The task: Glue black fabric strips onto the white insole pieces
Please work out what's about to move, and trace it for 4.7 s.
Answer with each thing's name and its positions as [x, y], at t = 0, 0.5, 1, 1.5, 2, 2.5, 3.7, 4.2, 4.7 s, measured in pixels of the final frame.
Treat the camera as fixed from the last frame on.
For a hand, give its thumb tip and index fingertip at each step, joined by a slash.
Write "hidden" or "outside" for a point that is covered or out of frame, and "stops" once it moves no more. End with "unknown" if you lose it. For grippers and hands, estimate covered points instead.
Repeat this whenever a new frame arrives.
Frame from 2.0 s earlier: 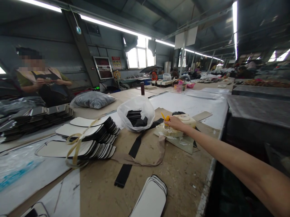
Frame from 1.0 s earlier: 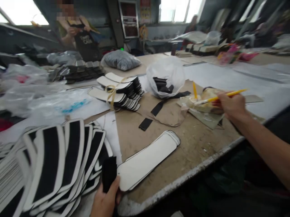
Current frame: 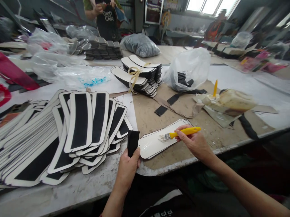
yellow-handled glue brush: [180, 133] [198, 128] [194, 143] [175, 153] [207, 138] [177, 155] [202, 137] [153, 139] [150, 140]
bundle of black fabric strips: [133, 145] [132, 145] [132, 148] [132, 148] [131, 149] [135, 159] [133, 169] [129, 149] [132, 146]
black fabric strip: hidden hidden hidden hidden hidden hidden [191, 143] [163, 149] [164, 148]
left hand: [140, 147]/[138, 154] [140, 147]/[137, 160] [139, 150]/[137, 164] [140, 151]/[138, 163] [140, 150]/[140, 160] [146, 162]/[150, 167] [149, 169]/[145, 170] [142, 150]/[139, 152] [144, 147]/[139, 154]
right hand: [177, 130]/[177, 132] [196, 128]/[194, 127] [189, 142]/[184, 138] [171, 153]/[167, 152] [200, 136]/[197, 134] [164, 159]/[163, 162] [187, 139]/[192, 144] [150, 147]/[153, 146] [148, 145]/[149, 145]

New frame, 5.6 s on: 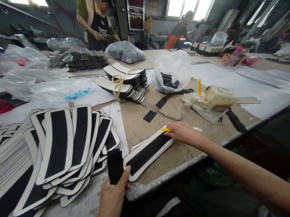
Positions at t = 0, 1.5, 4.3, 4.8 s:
yellow-handled glue brush: [174, 130] [196, 127] [176, 136] [175, 135]
bundle of black fabric strips: [116, 168] hidden [66, 194] [65, 194]
white insole piece: [150, 152] [152, 166] [120, 170] [125, 165]
black fabric strip: [150, 152] [150, 159] [132, 157] [134, 155]
right hand: [165, 134]/[169, 132] [180, 130]/[189, 134] [156, 141]/[172, 143] unknown

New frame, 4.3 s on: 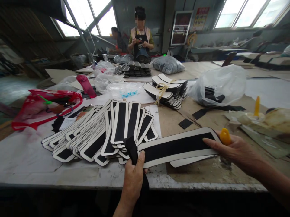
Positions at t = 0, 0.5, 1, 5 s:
yellow-handled glue brush: [225, 142] [224, 141] [223, 140] outside
bundle of black fabric strips: [132, 153] [132, 151] [130, 151] [164, 148]
white insole piece: [178, 147] [177, 147] [175, 148] [128, 121]
black fabric strip: [178, 146] [177, 147] [175, 148] [127, 121]
left hand: [145, 151]/[145, 155] [145, 149]/[146, 154] [145, 150]/[143, 154] [173, 150]/[172, 162]

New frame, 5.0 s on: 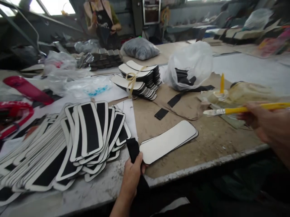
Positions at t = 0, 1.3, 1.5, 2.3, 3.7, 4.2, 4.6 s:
yellow-handled glue brush: [247, 110] [201, 137] [190, 146] [177, 150] [166, 175] [183, 169] [197, 164]
bundle of black fabric strips: [134, 152] [133, 155] [132, 154] [132, 156] [137, 179] hidden hidden
black fabric strip: hidden hidden hidden hidden [146, 179] [168, 169] [186, 161]
left hand: [143, 151]/[144, 164] [141, 156]/[143, 163] [141, 156]/[142, 166] [141, 157]/[142, 169] [153, 183]/[161, 194] unknown
right hand: [245, 102]/[242, 104] [196, 135]/[192, 133] [189, 146]/[182, 143] [178, 150]/[175, 150] [148, 179]/[154, 182] unknown

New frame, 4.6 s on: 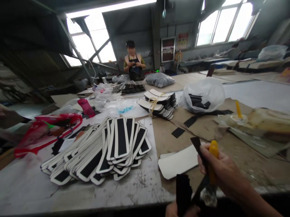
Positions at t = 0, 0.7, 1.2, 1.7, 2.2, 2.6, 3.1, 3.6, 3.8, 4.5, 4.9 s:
yellow-handled glue brush: [212, 169] [171, 156] [170, 159] [171, 159] [211, 155] [203, 150] [206, 150] [205, 148] [205, 148] [205, 147] [213, 144]
bundle of black fabric strips: hidden [150, 165] [150, 165] [153, 163] [147, 164] [147, 164] [147, 165] [147, 164] [147, 163] [145, 164] [143, 164]
white insole piece: [182, 161] [182, 161] [182, 161] [182, 161] [182, 161] [182, 161] [175, 155] [175, 155] [175, 156] [175, 159] [178, 158]
black fabric strip: [203, 166] [184, 170] [185, 173] [185, 174] [179, 168] [177, 167] [174, 168] [174, 167] [174, 167] [174, 168] [177, 164]
right hand: [202, 150]/[203, 156] [167, 160]/[169, 162] [165, 161]/[168, 163] [167, 164]/[170, 162] [204, 156]/[211, 162] [197, 152]/[201, 154] [195, 150]/[198, 152] [195, 149]/[196, 149] [195, 150]/[196, 150] [197, 149]/[198, 146] [201, 144]/[212, 152]

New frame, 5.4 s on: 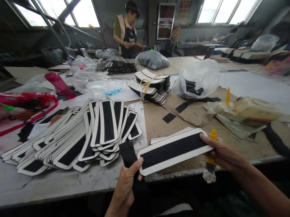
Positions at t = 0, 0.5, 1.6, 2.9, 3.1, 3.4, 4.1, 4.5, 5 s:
yellow-handled glue brush: [212, 154] [210, 153] [177, 128] [196, 133] [204, 131] [199, 137] [183, 143] [186, 142] [190, 139]
bundle of black fabric strips: [129, 156] [127, 156] hidden [145, 145] stops
white insole piece: [175, 151] [166, 152] hidden [110, 124] stops
white insole piece: [170, 136] [170, 136] [170, 136] [170, 136] [170, 136] [170, 136] [170, 136] [183, 133] [185, 134]
black fabric strip: [175, 151] [166, 151] hidden [111, 125] stops
right hand: [200, 136]/[207, 144] [195, 140]/[201, 147] [168, 113]/[169, 123] [193, 128]/[195, 131] [202, 128]/[201, 130] [194, 136]/[192, 136] [181, 141]/[180, 143] [183, 137]/[183, 140] [193, 133]/[191, 136]

